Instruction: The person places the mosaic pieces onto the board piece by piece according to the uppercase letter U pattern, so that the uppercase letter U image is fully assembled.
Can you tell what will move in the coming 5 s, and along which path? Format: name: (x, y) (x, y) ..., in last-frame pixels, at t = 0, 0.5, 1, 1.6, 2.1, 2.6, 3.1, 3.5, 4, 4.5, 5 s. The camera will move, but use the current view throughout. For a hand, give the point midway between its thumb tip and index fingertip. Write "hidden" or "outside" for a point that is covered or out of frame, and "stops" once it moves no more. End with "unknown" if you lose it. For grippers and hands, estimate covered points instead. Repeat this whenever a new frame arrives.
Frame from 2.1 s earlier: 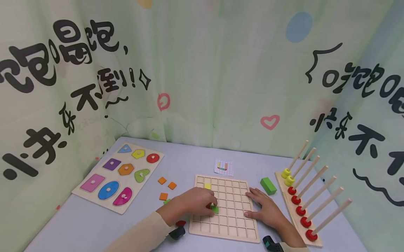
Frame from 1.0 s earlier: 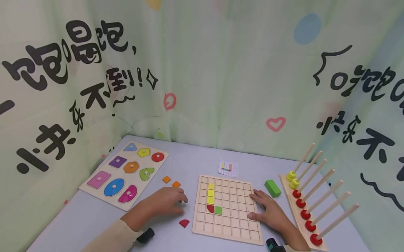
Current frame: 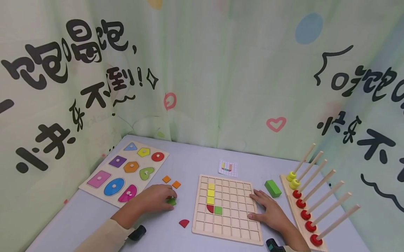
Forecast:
green square mosaic tile: (172, 201) (172, 202) (175, 199) (189, 196) (201, 197) (212, 201) (220, 206) (225, 209) stops
left hand: (182, 203) (181, 203) (184, 199) (197, 196) (209, 199) (219, 203) (227, 207) (232, 210) stops

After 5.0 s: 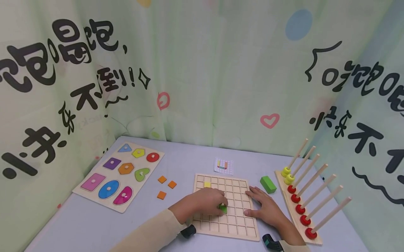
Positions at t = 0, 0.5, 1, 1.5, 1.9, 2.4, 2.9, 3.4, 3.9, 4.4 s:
red quarter-circle mosaic tile: (181, 223) (181, 223) (181, 223) (181, 223) (182, 222) (183, 219) (179, 215) (178, 213) (178, 209) (178, 207)
left hand: (230, 210) (219, 207) (206, 208) (196, 215) (189, 222) (191, 219) (188, 217) (188, 214) (186, 211) (187, 208)

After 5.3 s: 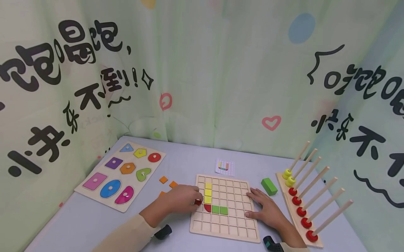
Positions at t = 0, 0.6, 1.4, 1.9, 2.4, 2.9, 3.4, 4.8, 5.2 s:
red quarter-circle mosaic tile: (198, 202) (212, 205) (226, 208) (230, 210) stops
left hand: (205, 203) (219, 205) (232, 209) (237, 210) (239, 211) (239, 212) (240, 212) (197, 201) (183, 199)

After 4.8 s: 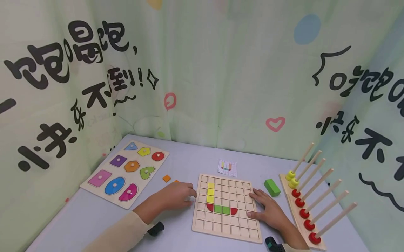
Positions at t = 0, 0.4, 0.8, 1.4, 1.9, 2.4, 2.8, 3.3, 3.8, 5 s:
orange square mosaic tile: hidden hidden (166, 194) (166, 194) (166, 193) (168, 192) (175, 192) (188, 191) (198, 192) (220, 195)
left hand: (200, 200) (186, 198) (174, 195) (174, 194) (174, 193) (176, 193) (183, 192) (195, 191) (206, 192) (227, 197)

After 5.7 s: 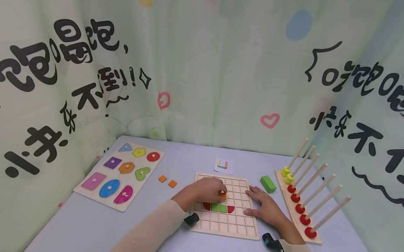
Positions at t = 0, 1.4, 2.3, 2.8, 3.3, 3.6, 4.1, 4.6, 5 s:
orange square mosaic tile: (223, 197) (231, 201) stops
left hand: (230, 196) (238, 200) (234, 199) (215, 192) (197, 188) (188, 186) (181, 182) (178, 183) (177, 184)

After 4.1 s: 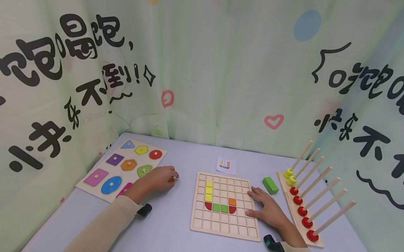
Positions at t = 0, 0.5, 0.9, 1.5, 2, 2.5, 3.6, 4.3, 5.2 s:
orange square mosaic tile: (174, 178) (171, 180) (171, 181) (176, 184) (185, 183) (196, 184) (219, 188) (229, 192) (232, 194)
left hand: (183, 181) (180, 182) (178, 182) (183, 184) (192, 184) (203, 184) (226, 190) (236, 193) (240, 195)

